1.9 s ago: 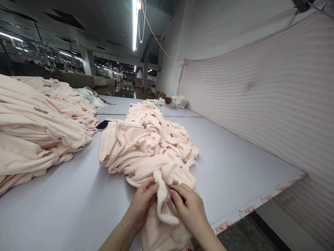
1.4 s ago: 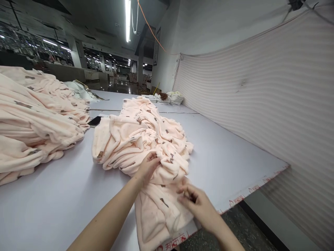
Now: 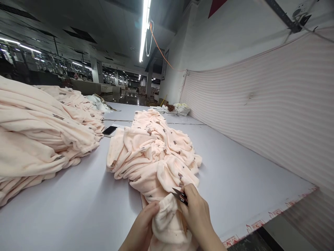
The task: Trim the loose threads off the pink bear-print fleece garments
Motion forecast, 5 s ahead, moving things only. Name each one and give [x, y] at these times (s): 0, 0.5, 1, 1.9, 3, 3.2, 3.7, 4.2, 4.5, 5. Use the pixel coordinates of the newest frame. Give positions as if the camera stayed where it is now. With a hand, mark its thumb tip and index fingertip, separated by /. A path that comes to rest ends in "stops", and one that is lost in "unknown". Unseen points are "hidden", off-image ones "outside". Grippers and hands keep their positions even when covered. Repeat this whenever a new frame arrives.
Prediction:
black thread snips: [181, 196] [182, 209] [197, 203] [176, 215] [174, 206] [175, 205] [177, 206] [205, 219] [192, 213] [183, 217]
left hand: [162, 204]/[169, 207] [158, 195]/[171, 202] [170, 185]/[172, 180] [157, 212]/[158, 208] [150, 196]/[162, 192] [150, 196]/[162, 192] [156, 192]/[167, 187] [170, 171]/[173, 173] [176, 183]/[172, 171] [177, 185]/[182, 181]
right hand: [183, 198]/[181, 198] [176, 207]/[172, 202] [189, 204]/[186, 204] [169, 217]/[167, 207] [169, 207]/[167, 201] [169, 204]/[167, 200] [173, 203]/[170, 200] [200, 218]/[192, 209] [193, 215]/[185, 205] [177, 214]/[179, 222]

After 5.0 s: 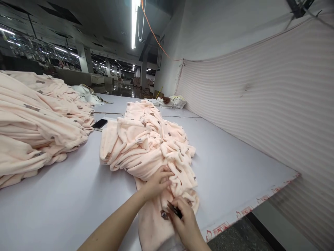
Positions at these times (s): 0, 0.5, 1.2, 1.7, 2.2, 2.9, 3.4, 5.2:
black thread snips: [175, 210] [176, 180] [161, 189] [146, 174] [134, 195] [129, 200] [136, 201] [125, 223]
bunch of pink bear-print fleece garments: [148, 156] [145, 155] [138, 155] [119, 161] [117, 163] [115, 166] [115, 170] [113, 169]
left hand: [170, 178]/[175, 174] [173, 193]/[168, 185] [139, 197]/[139, 196] [111, 201]/[115, 199] [107, 198]/[117, 195] [103, 195]/[116, 181] unknown
right hand: [170, 207]/[171, 214] [170, 178]/[169, 184] [153, 197]/[149, 188] [137, 174]/[138, 174] [133, 198]/[128, 193] [122, 202]/[119, 198] [124, 206]/[124, 202] [115, 236]/[113, 220]

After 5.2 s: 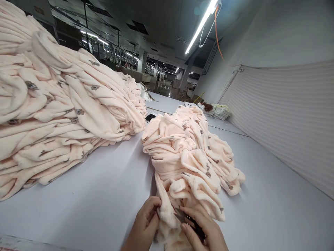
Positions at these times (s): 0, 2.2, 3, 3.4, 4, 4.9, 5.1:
black thread snips: [190, 222] [184, 211] [179, 218] [184, 216] [207, 242] [190, 239] [190, 218]
left hand: [162, 212]/[164, 214] [166, 199]/[169, 211] [171, 196]/[173, 207] [174, 200]/[176, 203] [172, 173]/[173, 174] [149, 204]/[148, 195] [184, 246]/[175, 213]
right hand: [182, 229]/[179, 213] [178, 209]/[176, 201] [179, 221]/[176, 213] [180, 222]/[178, 203] [197, 236]/[195, 236] [183, 235]/[178, 232] [181, 211]/[183, 226]

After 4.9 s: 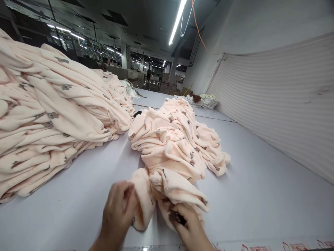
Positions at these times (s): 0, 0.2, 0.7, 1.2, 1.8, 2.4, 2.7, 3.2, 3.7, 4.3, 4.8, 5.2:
black thread snips: [179, 218] [176, 199] [177, 175] [184, 174] [176, 208] [177, 201] [179, 208] [181, 191] [180, 197] [173, 197] [179, 200] [175, 203]
left hand: [137, 195]/[136, 187] [173, 224]/[165, 198] [166, 192]/[166, 186] [156, 191]/[157, 182] [157, 194]/[155, 192] [158, 193]/[156, 190] [160, 197]/[157, 186] [166, 189]/[169, 195] [164, 186]/[169, 187] [165, 189]/[170, 193] [161, 200]/[161, 196] [162, 198]/[154, 201]
right hand: [172, 215]/[168, 214] [168, 195]/[171, 207] [167, 173]/[166, 181] [178, 171]/[180, 177] [172, 216]/[171, 197] [176, 200]/[169, 196] [178, 211]/[172, 200] [182, 194]/[180, 193] [175, 195]/[170, 191] [174, 199]/[171, 192] [181, 204]/[175, 202] [173, 202]/[168, 196]

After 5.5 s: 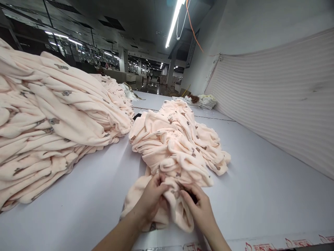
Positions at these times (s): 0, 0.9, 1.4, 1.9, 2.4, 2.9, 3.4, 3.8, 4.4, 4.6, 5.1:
black thread snips: [189, 193] [236, 169] [236, 189] [235, 211] [231, 210] [228, 221] [223, 245] [229, 227] [228, 231] [223, 222] [220, 218]
bunch of pink bear-print fleece garments: [165, 159] [174, 152] [154, 152] [134, 152] stops
bunch of pink bear-print fleece garments: [192, 130] [192, 130] [192, 130] [192, 161] [199, 159] [199, 159] [195, 159] stops
left hand: [172, 186]/[164, 183] [189, 144]/[191, 141] unknown
right hand: [181, 191]/[179, 187] [232, 167]/[222, 162] [224, 191]/[217, 184] [226, 206]/[216, 194] [226, 205]/[229, 212] [221, 218]/[213, 208] outside/[217, 228] [220, 224]/[213, 221] [221, 229]/[217, 217] [224, 223]/[215, 212] [216, 215]/[215, 216]

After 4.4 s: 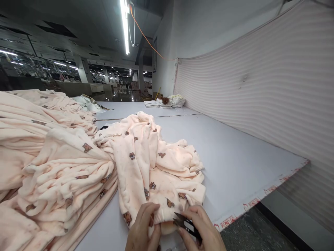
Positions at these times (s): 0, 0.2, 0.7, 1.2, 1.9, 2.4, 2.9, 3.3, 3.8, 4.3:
black thread snips: [186, 224] [180, 218] [182, 214] [181, 221] [177, 219] [193, 205] [204, 207] [198, 215] [198, 217] [187, 207]
left hand: [155, 221]/[160, 207] [155, 223]/[161, 209] [164, 214]/[167, 218] [161, 215]/[167, 212] [158, 217]/[165, 211] [136, 221]/[140, 231] unknown
right hand: [180, 225]/[177, 215] [181, 219]/[175, 211] [179, 212]/[178, 213] [175, 220]/[168, 208] [171, 217]/[166, 210] [186, 203]/[185, 210] [196, 202]/[197, 209] [199, 218]/[192, 204] [195, 215]/[191, 205] [187, 208]/[182, 196]

